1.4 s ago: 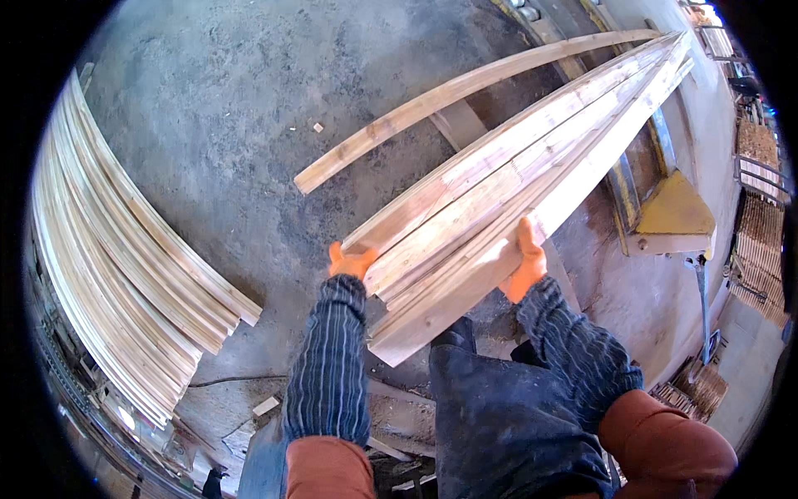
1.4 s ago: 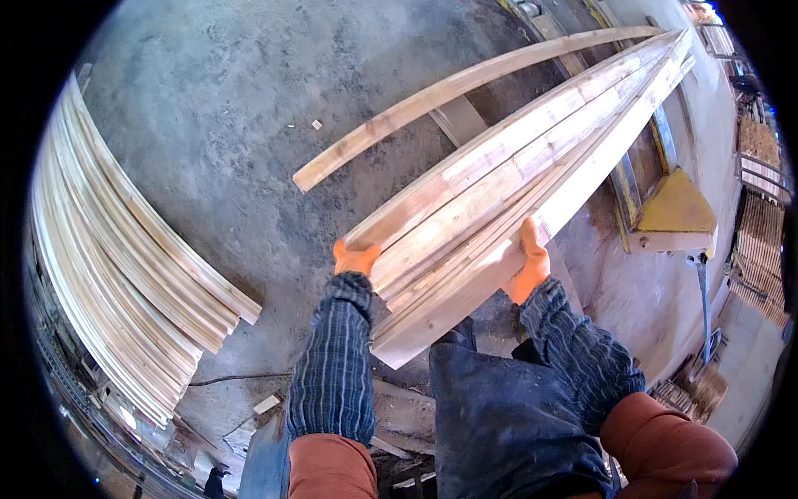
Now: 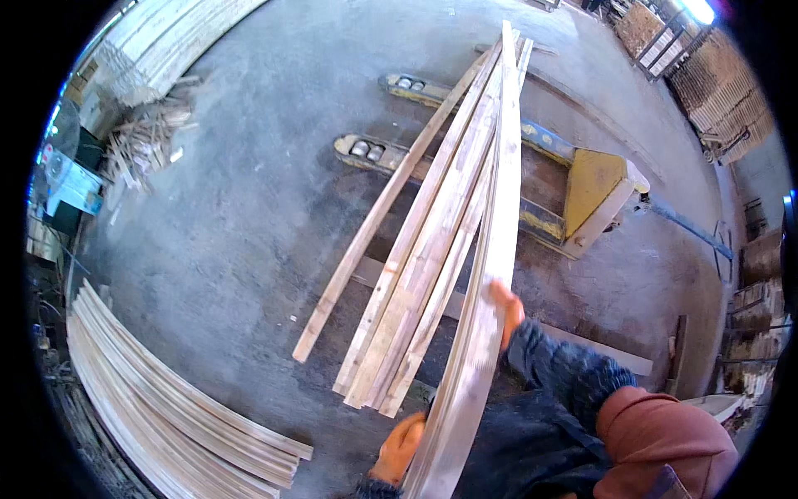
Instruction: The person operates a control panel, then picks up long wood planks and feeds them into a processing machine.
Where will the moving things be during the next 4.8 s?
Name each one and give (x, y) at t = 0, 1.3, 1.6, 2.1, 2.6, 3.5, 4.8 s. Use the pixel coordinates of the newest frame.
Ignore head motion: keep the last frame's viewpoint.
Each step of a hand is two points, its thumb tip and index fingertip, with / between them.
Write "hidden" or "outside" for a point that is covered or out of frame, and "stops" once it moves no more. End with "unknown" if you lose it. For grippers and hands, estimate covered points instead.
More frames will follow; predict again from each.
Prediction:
bundle of long wood planks: (489, 293) (587, 442) (590, 477) outside outside outside outside
left hand: (419, 430)/(416, 416) outside outside outside outside outside outside
right hand: (490, 288)/(469, 291) (583, 239)/(549, 249) (635, 241)/(591, 251) (655, 386)/(629, 408) (650, 485)/(629, 494) (611, 497)/outside (638, 466)/outside

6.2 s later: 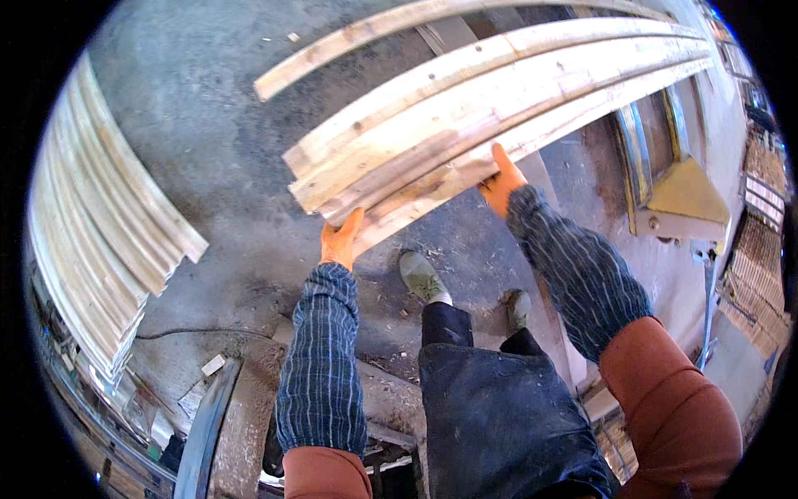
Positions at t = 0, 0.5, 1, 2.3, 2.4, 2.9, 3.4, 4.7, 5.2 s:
bundle of long wood planks: (517, 143) (539, 169) (663, 237) outside outside outside outside outside outside
left hand: (357, 209)/(346, 210) (382, 264)/(363, 256) (641, 294)/(604, 232) outside outside outside outside outside outside
right hand: (501, 152)/(486, 152) (521, 179)/(498, 178) (555, 372)/(520, 353) (735, 368)/(728, 330) (737, 398)/(738, 358) (662, 453)/(662, 435) outside outside (648, 465)/(668, 480)

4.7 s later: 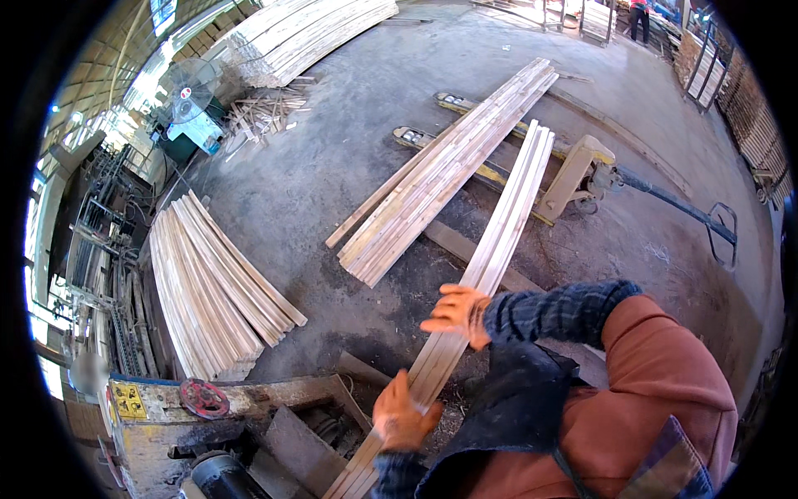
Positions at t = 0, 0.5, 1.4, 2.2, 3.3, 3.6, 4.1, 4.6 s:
bundle of long wood planks: (446, 343) (432, 376) (358, 444) hidden hidden hidden hidden hidden
bundle of long wood planks: hidden hidden (430, 159) (409, 212) (411, 187) (442, 176) (476, 209) (461, 309)
left hand: (439, 405)/(403, 374) (419, 440)/(381, 411) (399, 325)/(392, 324) (352, 270)/(349, 276) (391, 217)/(399, 222) (430, 230)/(426, 240) (418, 358)/(388, 345) (416, 404)/(381, 375)
right hand: (475, 342)/(424, 324) (517, 259)/(481, 227) (489, 226)/(489, 209) (406, 219)/(408, 221) (403, 232)/(402, 240) (428, 231)/(419, 244) (516, 158)/(503, 170) (507, 166)/(492, 174)

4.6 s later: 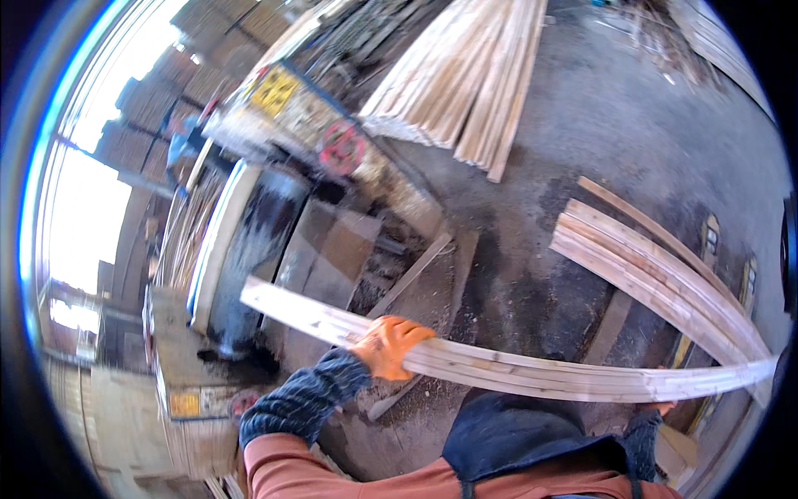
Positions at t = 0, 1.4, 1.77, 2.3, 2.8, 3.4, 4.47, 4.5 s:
bundle of long wood planks: (524, 375) (456, 362) (443, 361) (472, 375) (449, 360) (392, 344) hidden hidden
left hand: (408, 378)/(428, 341) (370, 352)/(384, 319) (400, 371)/(412, 336) (360, 348)/(370, 311) (427, 374)/(444, 339) (462, 379)/(474, 343) (518, 277)/(514, 274) (524, 271)/(519, 269)
right hand: (676, 386)/(669, 367) (506, 419)/(515, 379) (468, 397)/(469, 353) (509, 410)/(522, 365) (487, 397)/(501, 359) (542, 414)/(577, 377) (603, 307)/(603, 313) (604, 307)/(602, 312)

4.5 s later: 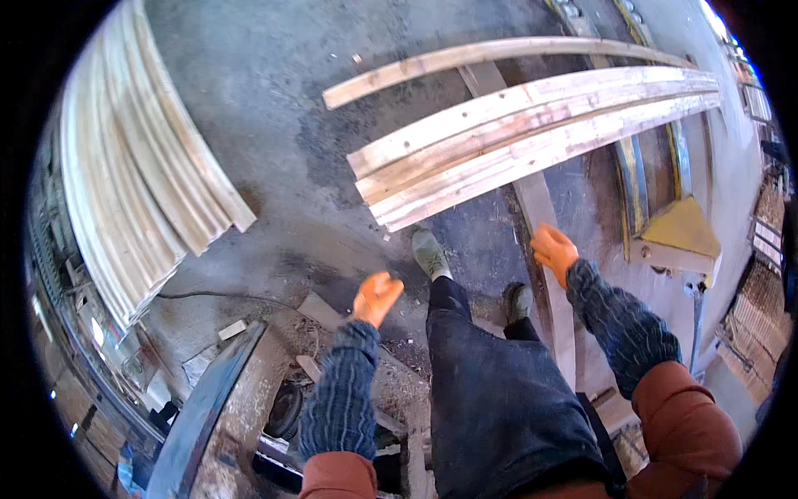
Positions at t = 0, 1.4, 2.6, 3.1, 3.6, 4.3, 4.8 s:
bundle of long wood planks: (539, 152) (511, 189) (603, 217) (670, 295) (673, 391) outside outside
left hand: (400, 292)/(387, 282) (389, 245)/(381, 235) (574, 259)/(553, 233) (549, 448)/(524, 418) outside outside outside
right hand: (541, 236)/(535, 228) (506, 208)/(487, 208) (540, 269)/(519, 259) (655, 312)/(631, 300) (681, 306)/(659, 279) (744, 370)/(740, 330) (674, 454)/(662, 457)

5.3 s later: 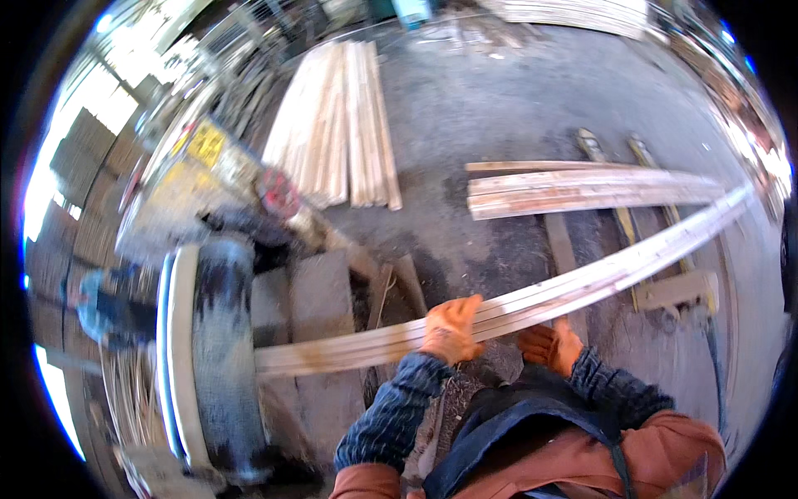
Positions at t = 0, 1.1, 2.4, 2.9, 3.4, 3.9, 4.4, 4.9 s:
bundle of long wood planks: (505, 313) (500, 307) (392, 367) (331, 363) (331, 363) hidden hidden hidden
bundle of long wood planks: (598, 190) (598, 190) (598, 190) (598, 190) (598, 190) (598, 190) (579, 223) (572, 222)
left hand: (483, 345)/(475, 297) (442, 360)/(437, 310) (488, 373)/(479, 323) (497, 332)/(499, 320) (498, 282)/(487, 278) (466, 230)/(464, 234) (476, 188)/(473, 193) (473, 191)/(472, 198)
right hand: (552, 320)/(533, 323) (624, 278)/(655, 269) (635, 293)/(612, 290) (630, 303)/(617, 304) (619, 242)/(610, 248) (553, 198)/(553, 215) (547, 196)/(549, 198) (539, 185)/(536, 191)

